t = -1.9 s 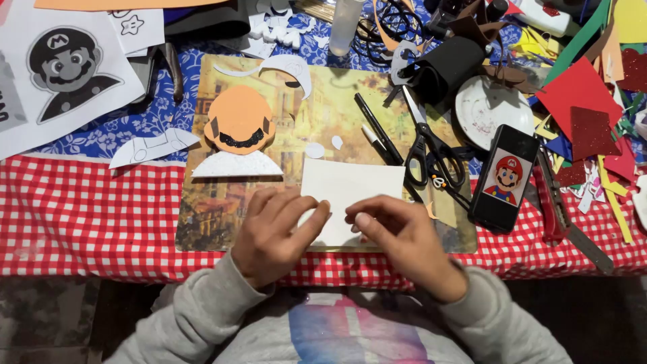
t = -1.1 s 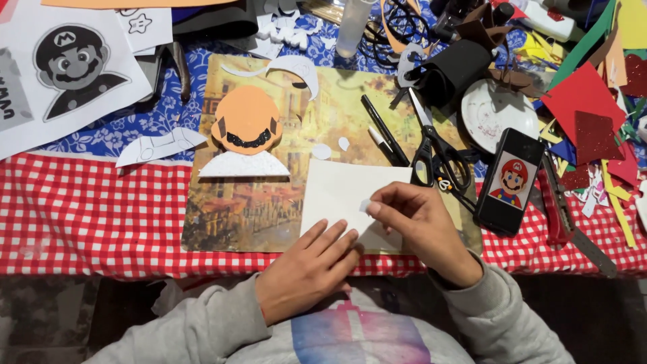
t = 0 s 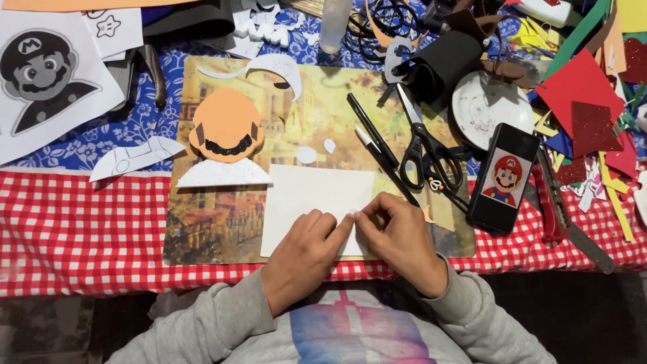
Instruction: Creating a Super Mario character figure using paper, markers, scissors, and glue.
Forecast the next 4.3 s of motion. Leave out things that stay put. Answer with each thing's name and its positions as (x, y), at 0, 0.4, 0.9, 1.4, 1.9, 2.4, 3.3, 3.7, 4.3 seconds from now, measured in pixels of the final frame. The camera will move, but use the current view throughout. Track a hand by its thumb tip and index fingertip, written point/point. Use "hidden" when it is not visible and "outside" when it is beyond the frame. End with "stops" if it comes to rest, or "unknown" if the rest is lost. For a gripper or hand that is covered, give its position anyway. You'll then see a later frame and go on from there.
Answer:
black pen with white cap: (385, 166) (385, 166) (381, 156) (400, 148) (453, 249) (451, 339) (472, 243) (453, 227) (462, 234)
left hand: (335, 246)/(349, 218) (332, 246)/(351, 216) (332, 244)/(349, 214) (337, 238)/(348, 214) (348, 251)/(349, 229) (356, 293)/(369, 274) (345, 262)/(365, 226) (343, 260)/(364, 226) (350, 248)/(360, 223)
right hand: (357, 215)/(369, 217) (407, 177)/(414, 172) (394, 172)/(398, 161) (410, 176)/(419, 164) (441, 262)/(444, 227) (445, 324)/(439, 296) (489, 252)/(427, 216) (433, 217)/(415, 202) (415, 207)/(416, 196)

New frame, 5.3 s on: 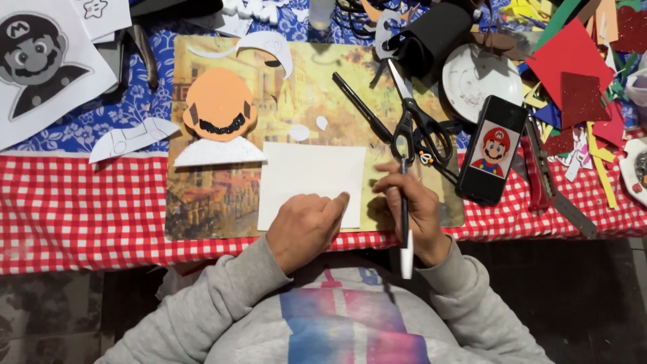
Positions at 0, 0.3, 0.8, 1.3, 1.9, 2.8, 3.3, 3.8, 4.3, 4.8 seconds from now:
black pen with white cap: (405, 217) (435, 208) (419, 190) (451, 175) (405, 205) (388, 245) (418, 239) (421, 221) (402, 225) (425, 197)
small white paper eye template: hidden hidden hidden hidden (352, 194) (351, 209) stops
left hand: (340, 215)/(347, 197) (339, 211)/(350, 192) (331, 219)/(346, 190) (331, 221)/(348, 197) (336, 218)/(348, 195) (343, 223)/(345, 208) (333, 227)/(348, 208) (332, 226)/(347, 204) (334, 232)/(347, 210) (338, 241)/(347, 210)
right hand: (389, 186)/(380, 186) (428, 194)/(395, 194) (366, 178)/(361, 168) (390, 172)/(388, 169) (382, 172)/(378, 165) (376, 216)/(371, 206) (389, 205)/(379, 201) (386, 202)/(376, 194) (371, 205)/(366, 198) (368, 198)/(365, 191)

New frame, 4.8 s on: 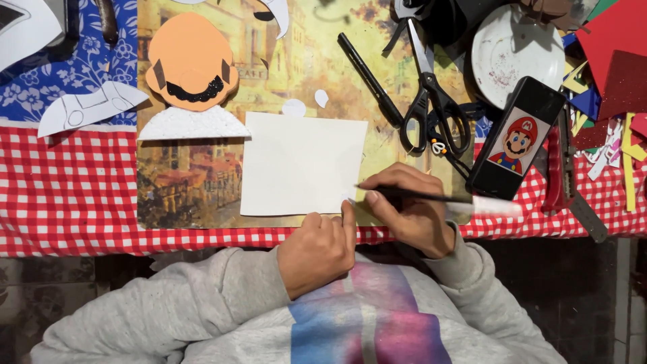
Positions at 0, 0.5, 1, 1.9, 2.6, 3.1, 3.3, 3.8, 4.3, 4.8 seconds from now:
black pen with white cap: (437, 198) (401, 170) (396, 172) (408, 178) (419, 185) (422, 187) (419, 188) (416, 190) (413, 192) (442, 218)
left hand: (333, 233)/(345, 200) (338, 238)/(333, 221) (340, 239)/(330, 234) (338, 237)/(349, 207) (336, 236)/(345, 201) (334, 220)/(334, 213) (336, 217)/(331, 214) (334, 219)/(332, 213) (332, 218)/(331, 214) (339, 212)/(339, 207)
right hand: (370, 192)/(367, 184) (352, 194)/(352, 193) (350, 195)/(350, 197) (358, 191)/(357, 185) (366, 195)/(366, 187) (368, 197)/(368, 193) (366, 198)/(366, 192) (364, 202)/(364, 197) (364, 205)/(363, 201) (382, 213)/(376, 206)

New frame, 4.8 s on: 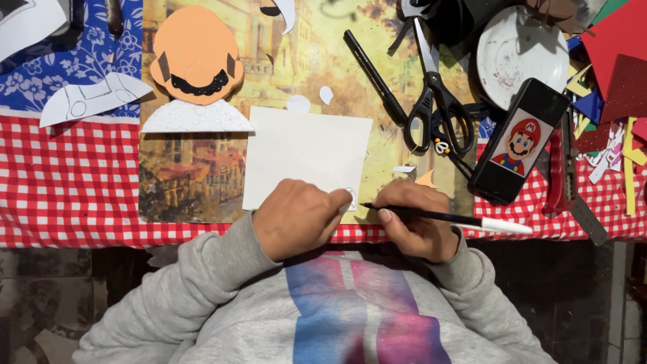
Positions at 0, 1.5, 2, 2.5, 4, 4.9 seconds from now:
black pen with white cap: (446, 217) (431, 204) (417, 206) (417, 206) (453, 188) (447, 208)
small white paper eye template: (351, 197) (348, 203) (345, 205) (345, 205) (350, 198) (342, 177)
left hand: (342, 209)/(342, 204) (352, 188)/(343, 184) (352, 188)/(343, 185) (352, 187)/(343, 185) (353, 185)/(344, 183) (290, 117)/(286, 113)
right hand: (386, 211)/(379, 204) (372, 204)/(370, 194) (362, 208)/(362, 199) (361, 208)/(361, 198) (386, 192)/(384, 188) (400, 174)/(392, 164)

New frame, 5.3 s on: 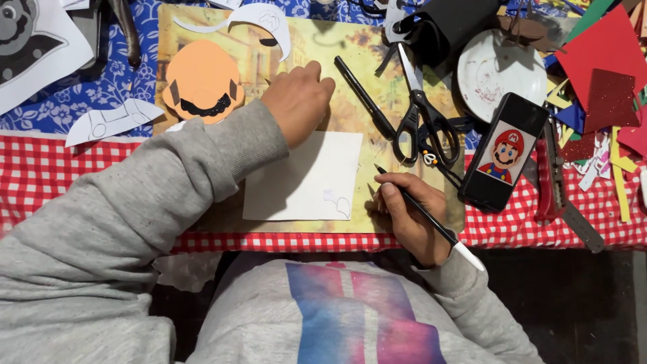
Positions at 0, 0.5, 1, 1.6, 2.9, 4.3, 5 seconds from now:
black pen with white cap: (430, 217) (430, 218) (434, 218) (353, 218) (401, 141) (380, 206) (381, 205)
left hand: (316, 115)/(316, 111) (321, 106)/(323, 97) (323, 119)/(318, 111) (305, 207)/(305, 197) (294, 205)/(299, 197) (316, 211)/(317, 196) (311, 225)/(326, 203)
right hand: (385, 188)/(378, 179) (386, 187)/(379, 178) (390, 188)/(383, 180) (336, 204)/(328, 184) (373, 104)/(387, 90) (349, 184)/(351, 173) (349, 180)/(352, 171)

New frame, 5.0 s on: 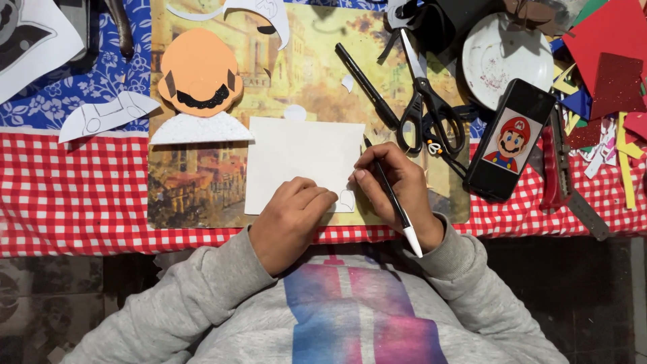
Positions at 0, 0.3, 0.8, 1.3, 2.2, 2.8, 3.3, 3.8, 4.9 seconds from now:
black pen with white cap: (392, 197) (392, 197) (391, 197) (390, 198) (385, 211) (372, 233) (382, 225) (405, 176) (385, 189)
left hand: (319, 218)/(334, 196) (330, 210)/(334, 199) (324, 215)/(319, 204) (335, 211)/(328, 205) (320, 228)/(326, 200) (329, 236)/(330, 206) (331, 235)/(329, 205) (329, 235)/(331, 206) (323, 244)/(329, 208)
right hand: (358, 171)/(361, 161) (358, 171)/(361, 162) (357, 172)/(359, 163) (356, 173)/(357, 164) (355, 183)/(356, 173) (351, 211)/(342, 196) (360, 208)/(346, 189) (351, 195)/(350, 185) (337, 206)/(337, 198)

